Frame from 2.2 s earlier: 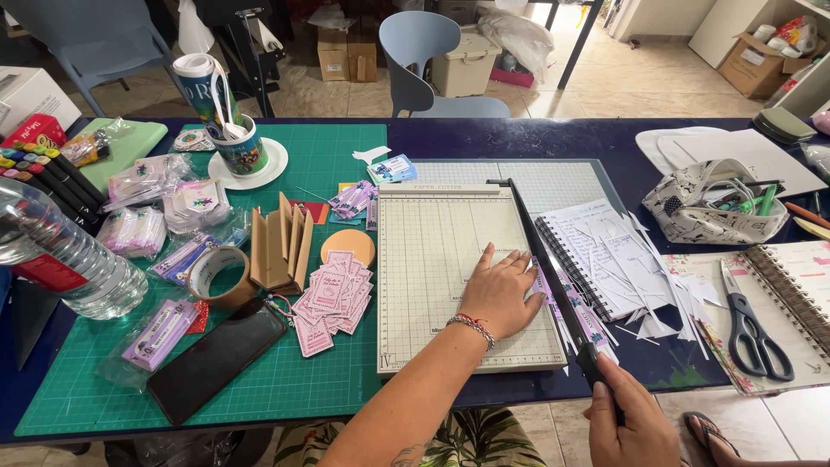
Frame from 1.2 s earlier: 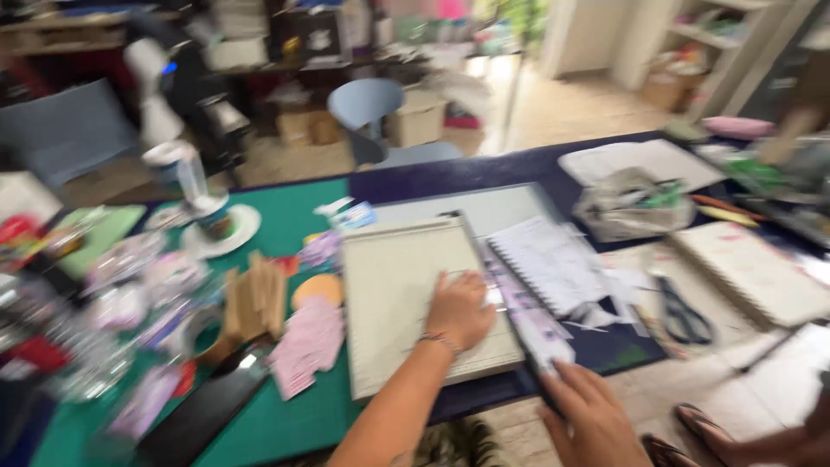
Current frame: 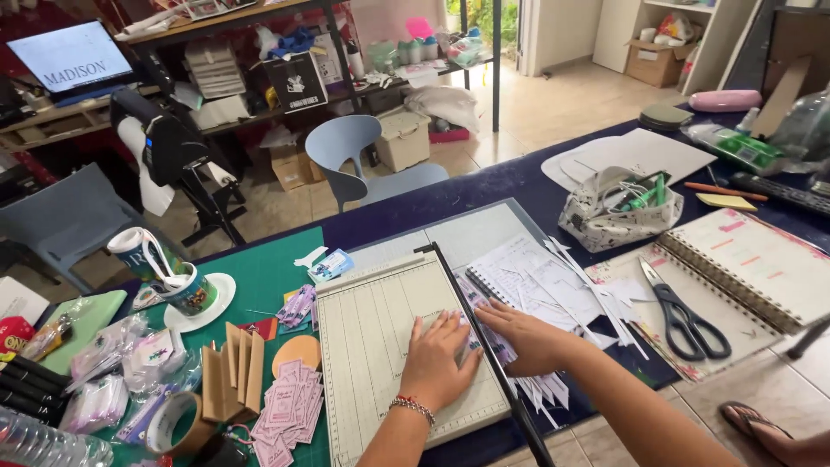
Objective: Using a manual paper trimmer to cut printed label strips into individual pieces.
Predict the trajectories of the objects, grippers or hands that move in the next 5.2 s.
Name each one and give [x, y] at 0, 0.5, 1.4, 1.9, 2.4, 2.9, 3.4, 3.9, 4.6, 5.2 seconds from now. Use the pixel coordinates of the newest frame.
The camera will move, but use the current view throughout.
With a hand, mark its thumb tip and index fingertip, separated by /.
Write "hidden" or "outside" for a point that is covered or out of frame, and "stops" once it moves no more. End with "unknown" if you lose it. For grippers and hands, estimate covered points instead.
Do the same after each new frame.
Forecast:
short purple printed label: [467, 337] [472, 336] [474, 329] [464, 338] [482, 337] [480, 340] [469, 342] [426, 341] stops
short purple printed label: [495, 340] [495, 340] [531, 311] [452, 309] [458, 302] [449, 306] [436, 313] [417, 341] stops
purple label with white back: hidden hidden hidden hidden hidden hidden [512, 317] [535, 314] [513, 302] [447, 338]
left hand: [483, 349]/[471, 324] [485, 349]/[473, 323] [481, 347]/[473, 330] [466, 359]/[453, 304] [491, 360]/[471, 313] [494, 359]/[474, 323] [485, 354]/[472, 324] [521, 310]/[529, 312] [516, 313]/[515, 305] [432, 338]/[444, 342]
right hand: [510, 368]/[474, 308] [497, 356]/[478, 320] [526, 328]/[512, 315] [465, 345]/[456, 331] [505, 368]/[481, 305] [501, 350]/[484, 324] [532, 324]/[523, 312] [559, 318]/[547, 305] [542, 320]/[546, 285] [559, 337]/[547, 316]

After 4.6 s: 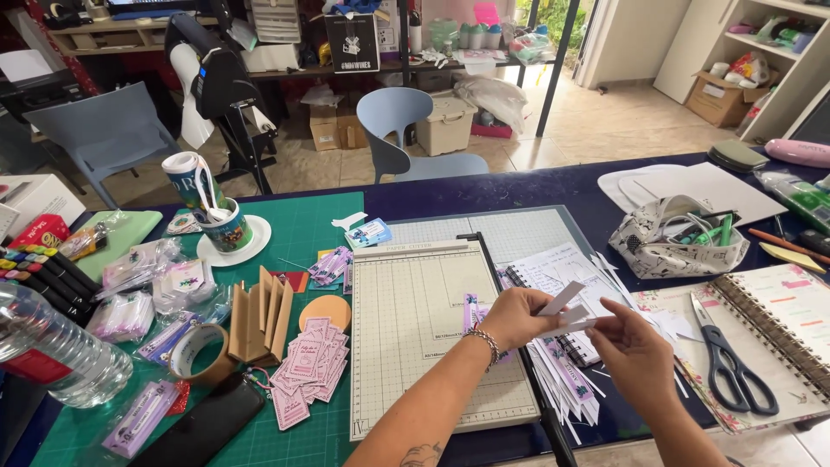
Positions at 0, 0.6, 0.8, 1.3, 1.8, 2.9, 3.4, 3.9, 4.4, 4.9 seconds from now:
short purple printed label: [485, 318] [485, 318] [485, 318] [485, 318] [474, 327] [440, 311] [435, 307] [427, 312] [436, 309] [436, 309]
short purple printed label: [471, 315] [471, 315] [471, 315] [471, 315] [469, 328] hidden [436, 328] [435, 342] [435, 350] [440, 351]
purple label with white back: [565, 311] [486, 332] [487, 334] [487, 334] hidden hidden hidden hidden [438, 348] [442, 350]
left hand: [567, 323]/[566, 314] [468, 328]/[480, 335] [455, 313]/[485, 312] [465, 330]/[465, 294] [492, 343]/[471, 301] [431, 324]/[433, 305] [426, 319]/[429, 300] [414, 320]/[423, 303] [422, 352]/[427, 341] [427, 356]/[430, 342]
right hand: [590, 336]/[601, 302] [600, 357]/[591, 333] [588, 360]/[579, 333] [525, 360]/[511, 326] [563, 360]/[565, 311] [463, 359]/[465, 324] [455, 367]/[448, 335] [479, 362]/[455, 340] [457, 356]/[453, 348] [459, 356]/[451, 345]

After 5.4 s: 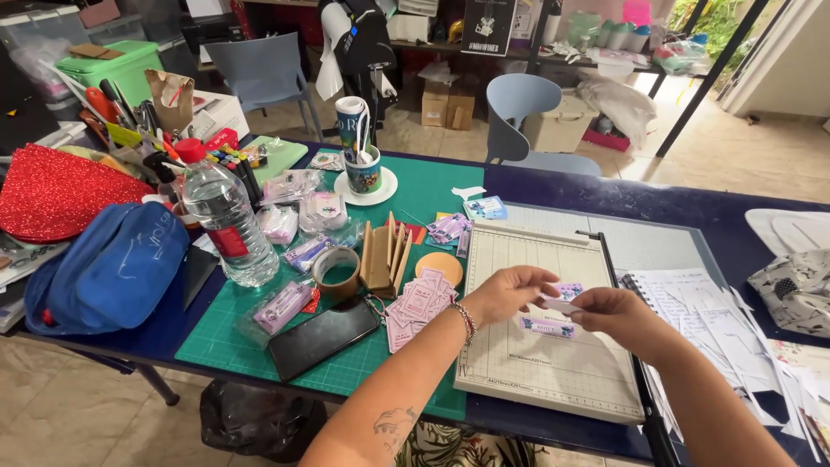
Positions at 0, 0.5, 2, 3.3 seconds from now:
long purple label strip: hidden hidden [675, 377] [710, 327]
short purple printed label: [565, 291] [565, 291] [565, 291] [556, 266]
short purple printed label: [547, 327] [547, 327] [547, 327] [551, 272]
purple label with white back: [560, 306] [583, 326] [559, 322] [554, 269]
left hand: [540, 292]/[557, 285] [566, 315]/[572, 316] [543, 315]/[544, 316] [545, 276]/[549, 264]
right hand: [571, 324]/[568, 312] [573, 322]/[560, 300] [700, 348]/[698, 337] [769, 407]/[774, 398]

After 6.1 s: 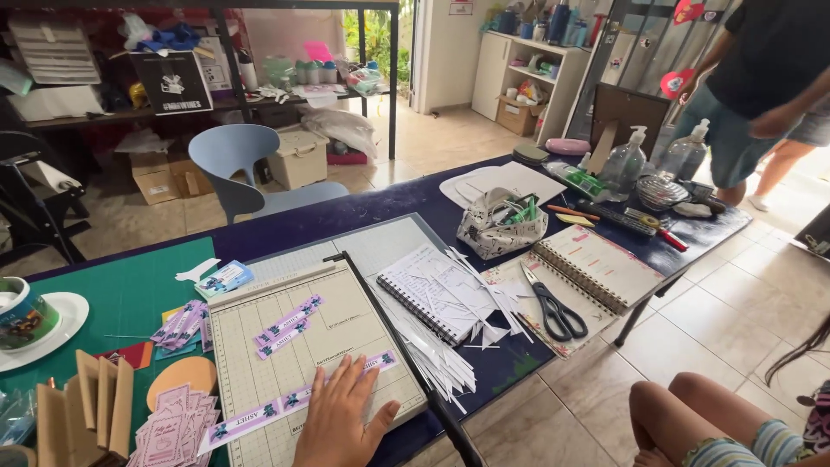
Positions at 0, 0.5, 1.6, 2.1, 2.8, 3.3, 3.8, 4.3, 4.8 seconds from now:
black paper trimmer blade arm: [405, 357] [405, 357] [398, 334] [397, 337] [398, 339] [395, 338] [393, 337] [395, 341] [398, 344]
right hand: [354, 449]/[342, 438] [430, 447]/[429, 396] [453, 419]/[448, 374] [451, 420]/[446, 375] [452, 422]/[448, 378] [453, 412]/[442, 370] [452, 416]/[444, 378] [454, 423]/[445, 386] [450, 425]/[442, 382]

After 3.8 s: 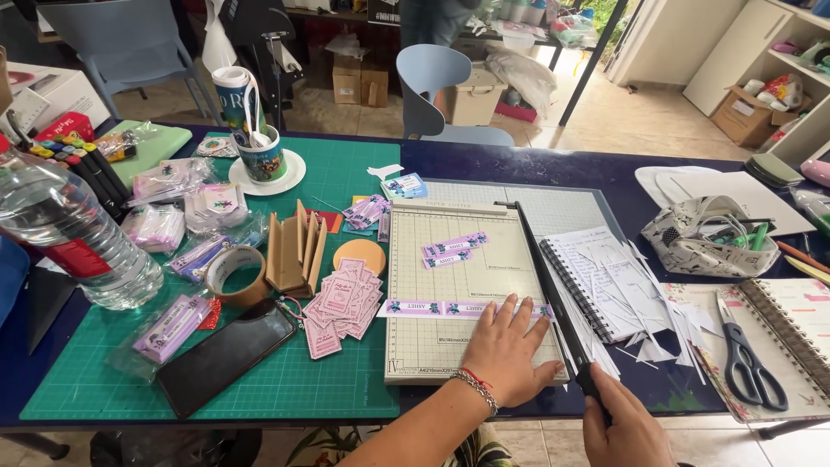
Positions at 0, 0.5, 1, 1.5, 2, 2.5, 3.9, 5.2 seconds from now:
black paper trimmer blade arm: [554, 301] [553, 305] [557, 312] [596, 307] [591, 309] [590, 310] [590, 311] [570, 311]
long purple label strip: [464, 310] [466, 310] [464, 315] [463, 314] [463, 314] [463, 314] [527, 366] [471, 299]
left hand: [565, 363]/[547, 315] [564, 363]/[548, 315] [567, 370]/[545, 326] [546, 282]/[543, 274] [579, 307]/[583, 311] [573, 289]/[569, 292] [542, 379]/[516, 319] [570, 354]/[544, 304]
right hand: [591, 402]/[595, 364] [587, 410]/[591, 372] [581, 409]/[590, 367] [639, 386]/[646, 344] [641, 382]/[645, 341] [643, 379]/[643, 341] [643, 382]/[644, 340] [598, 411]/[616, 372]

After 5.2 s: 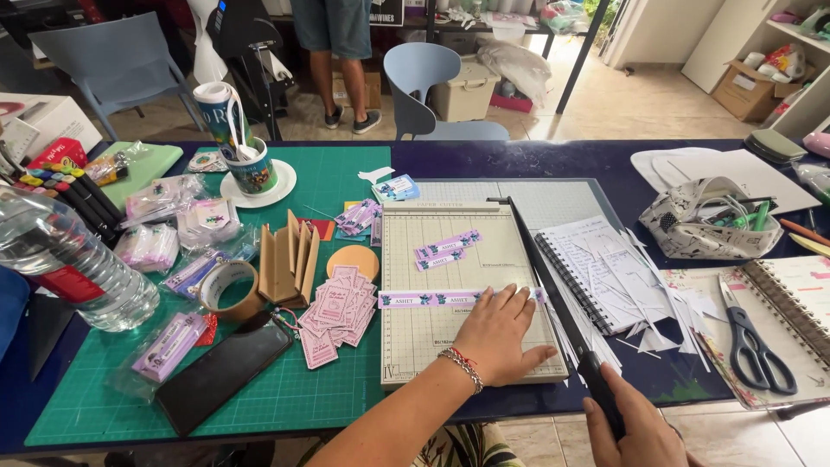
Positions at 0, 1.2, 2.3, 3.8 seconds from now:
black paper trimmer blade arm: [558, 305] [556, 306] [557, 314] [587, 288]
long purple label strip: [460, 298] [460, 298] [461, 298] [490, 305]
left hand: [559, 349]/[534, 298] [559, 349]/[535, 299] [554, 356]/[549, 313] [504, 402]/[482, 339]
right hand: [591, 405]/[608, 364] [594, 413]/[604, 371] [594, 412]/[602, 375] [638, 355]/[670, 322]

